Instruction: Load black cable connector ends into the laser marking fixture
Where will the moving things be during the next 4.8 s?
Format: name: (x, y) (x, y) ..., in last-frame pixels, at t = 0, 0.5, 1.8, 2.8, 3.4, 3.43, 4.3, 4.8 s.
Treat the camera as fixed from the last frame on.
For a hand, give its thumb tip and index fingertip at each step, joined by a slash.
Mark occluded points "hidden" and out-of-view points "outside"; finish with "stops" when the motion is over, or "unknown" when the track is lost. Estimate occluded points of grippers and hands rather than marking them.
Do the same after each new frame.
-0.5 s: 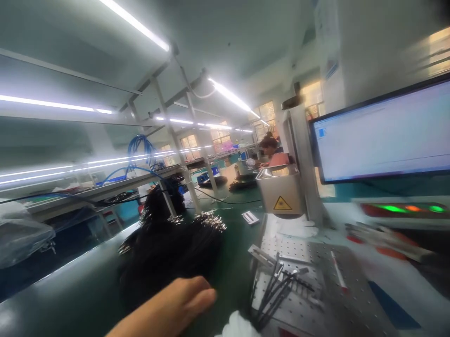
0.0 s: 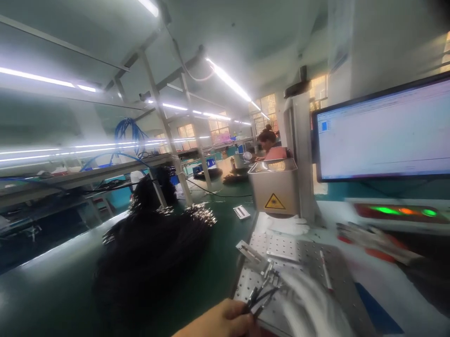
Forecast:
bunch of black cables with metal connectors: (256, 303) (284, 327) (263, 276) (277, 294) (288, 303) (288, 303) (282, 308) (269, 289)
left hand: (257, 320)/outside (285, 336)/outside (241, 286)/(245, 290) (276, 295)/(269, 300) (276, 305)/(276, 312) (276, 305)/(276, 312) (276, 303)/(269, 308) (269, 285)/(265, 284)

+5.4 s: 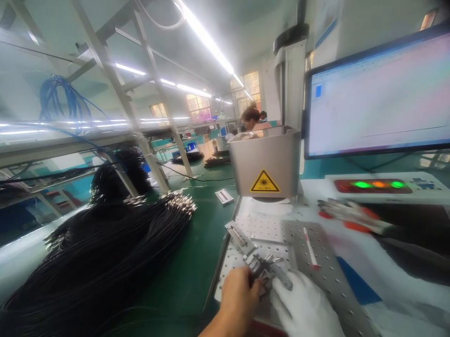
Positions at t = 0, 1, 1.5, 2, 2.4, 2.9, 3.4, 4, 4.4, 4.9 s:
left hand: (257, 280)/(254, 291) (262, 292)/(256, 295) (253, 274)/(249, 273) (255, 281)/(251, 279) (252, 283)/(244, 289) (251, 287)/(245, 290) (258, 292)/(246, 292) (251, 280)/(248, 278) (249, 284)/(251, 283) (252, 288)/(250, 288)
right hand: (282, 292)/(276, 284) (281, 291)/(270, 279) (283, 291)/(267, 281) (281, 290)/(267, 281) (282, 293)/(269, 281) (282, 295)/(269, 282) (281, 292)/(263, 281) (281, 293)/(263, 281) (281, 294)/(264, 280) (276, 289)/(259, 275)

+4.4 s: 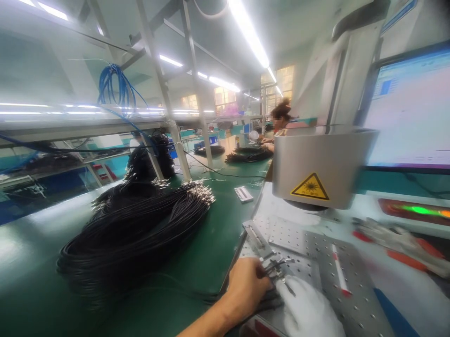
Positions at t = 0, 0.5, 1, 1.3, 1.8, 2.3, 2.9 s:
bunch of black cables with metal connectors: (269, 278) (267, 282) (264, 280) (266, 281) (265, 283) (262, 285) (265, 287)
left hand: (264, 284)/(265, 284) (266, 289)/(263, 288) (260, 273)/(257, 277) (259, 272)/(258, 283) (259, 277)/(261, 284) (250, 271)/(251, 283) (249, 285)/(253, 289)
right hand: (299, 305)/(280, 285) (292, 298)/(273, 279) (290, 296)/(271, 275) (291, 297)/(272, 278) (292, 286)/(270, 267) (289, 286)/(269, 272) (287, 290)/(269, 271)

